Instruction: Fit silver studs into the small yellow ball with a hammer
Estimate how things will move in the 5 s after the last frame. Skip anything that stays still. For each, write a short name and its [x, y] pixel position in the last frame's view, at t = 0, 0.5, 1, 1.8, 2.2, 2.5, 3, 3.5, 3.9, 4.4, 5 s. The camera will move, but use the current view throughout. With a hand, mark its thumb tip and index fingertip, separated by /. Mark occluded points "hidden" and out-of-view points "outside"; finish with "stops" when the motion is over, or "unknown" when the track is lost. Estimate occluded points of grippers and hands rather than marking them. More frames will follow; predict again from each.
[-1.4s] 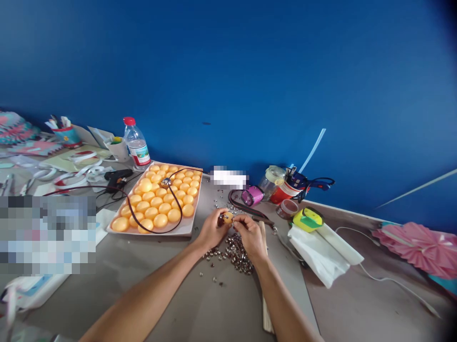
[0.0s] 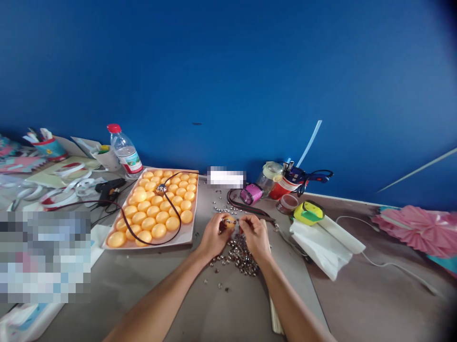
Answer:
left hand: [230, 228]/[230, 216] [227, 222]/[224, 211] [228, 223]/[227, 212] [228, 223]/[225, 211] [227, 222]/[224, 210] [226, 222]/[223, 210] [225, 223]/[221, 211] [224, 225]/[219, 213] [225, 226]/[219, 214] [226, 225]/[221, 214] [226, 223]/[222, 212]
right hand: [241, 221]/[239, 222] [229, 237]/[227, 234] [233, 232]/[230, 233] [230, 234]/[228, 232] [226, 237]/[223, 233] [221, 242]/[219, 234] [229, 235]/[225, 233] [233, 230]/[227, 233] [239, 227]/[232, 231] [239, 225]/[233, 232] [241, 225]/[237, 223]

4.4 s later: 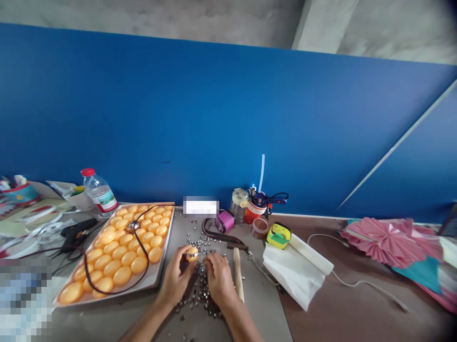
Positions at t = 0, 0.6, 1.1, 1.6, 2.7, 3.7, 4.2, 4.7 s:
left hand: [195, 261]/[192, 248] [195, 258]/[193, 246] [199, 261]/[200, 249] [198, 262]/[201, 249] [193, 257]/[193, 246] [198, 260]/[197, 248] [199, 261]/[201, 251] [200, 262]/[202, 250]
right hand: [208, 259]/[203, 268] [209, 258]/[205, 256] [206, 262]/[203, 262] [205, 264]/[202, 264] [205, 268]/[204, 260] [207, 258]/[206, 255] [206, 261]/[204, 262] [209, 261]/[207, 263]

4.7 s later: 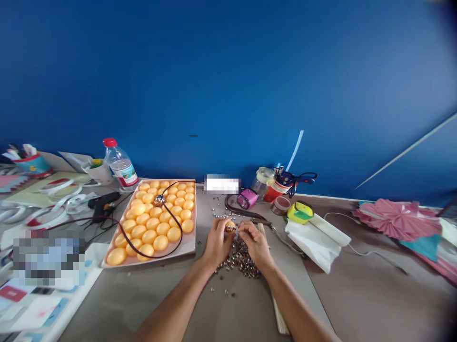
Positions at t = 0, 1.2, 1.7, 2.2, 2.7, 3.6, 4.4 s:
small yellow ball with studs: [230, 226] [233, 229] [234, 231] [218, 220] stops
wooden-handled hammer: [270, 264] [270, 264] [270, 264] [270, 264] [270, 264] [270, 265] [282, 246]
left hand: [231, 232]/[232, 221] [232, 235]/[236, 225] [232, 237]/[237, 226] [222, 224]/[218, 214] stops
right hand: [241, 231]/[239, 233] [236, 234]/[237, 237] [239, 232]/[240, 234] [238, 236]/[236, 225] [234, 237]/[232, 224] [268, 254]/[266, 240] [252, 255]/[257, 234]

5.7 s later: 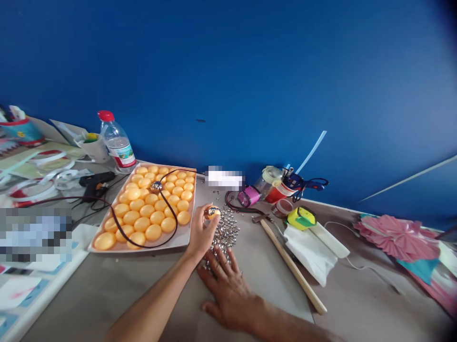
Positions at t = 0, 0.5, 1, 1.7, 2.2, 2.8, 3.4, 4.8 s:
small yellow ball with studs: [214, 214] [212, 212] [212, 212] [216, 216] [217, 216] [217, 216] [223, 222] [219, 221]
pile of silver studs: [225, 236] [225, 228] [226, 225] [225, 223] [226, 229] [230, 223] stops
left hand: [216, 216]/[212, 206] [215, 216]/[211, 205] [215, 215]/[211, 204] [220, 220]/[217, 208] [219, 220]/[217, 208] [221, 219]/[219, 209] [225, 226]/[227, 215] [222, 223]/[222, 213]
right hand: [203, 310]/[197, 266] [211, 263]/[208, 235] [212, 263]/[209, 233] [220, 232]/[215, 214] [222, 245]/[228, 220] [227, 208]/[227, 200] [232, 214]/[230, 216] [228, 210]/[228, 210]

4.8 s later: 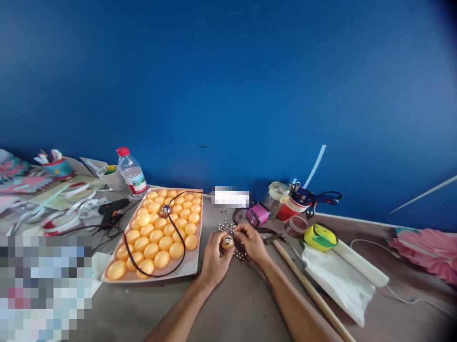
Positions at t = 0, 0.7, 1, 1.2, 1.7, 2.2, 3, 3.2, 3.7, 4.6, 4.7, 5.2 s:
small yellow ball with studs: [227, 243] [235, 235] [234, 231] [228, 229] [229, 226] [231, 228] [233, 230] [233, 230] [233, 234] [227, 225] stops
left hand: [230, 246]/[229, 235] [237, 240]/[234, 229] [238, 233]/[233, 225] [232, 231]/[227, 221] [231, 231]/[231, 219] [231, 234]/[233, 220] [229, 237]/[234, 224] [228, 237]/[234, 224] [229, 239]/[236, 226] [230, 230]/[228, 218] [230, 230]/[228, 219] [233, 232]/[231, 221]
right hand: [235, 231]/[236, 231] [247, 224]/[246, 225] [246, 225]/[244, 226] [240, 229]/[239, 231] [240, 231]/[239, 232] [238, 231]/[238, 234] [236, 232]/[239, 234] [236, 233]/[238, 234] [235, 235]/[238, 236] [236, 236]/[235, 239] [238, 234]/[235, 237] [244, 221]/[245, 227]

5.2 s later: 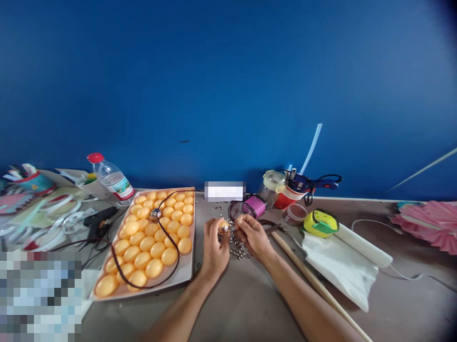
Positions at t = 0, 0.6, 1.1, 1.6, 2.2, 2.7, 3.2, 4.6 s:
right hand: [238, 219]/[240, 225] [232, 229]/[234, 230] [231, 232]/[234, 234] [231, 231]/[233, 233] [232, 231]/[234, 232] [230, 232]/[234, 233] [235, 227]/[233, 226] [237, 223]/[236, 222]

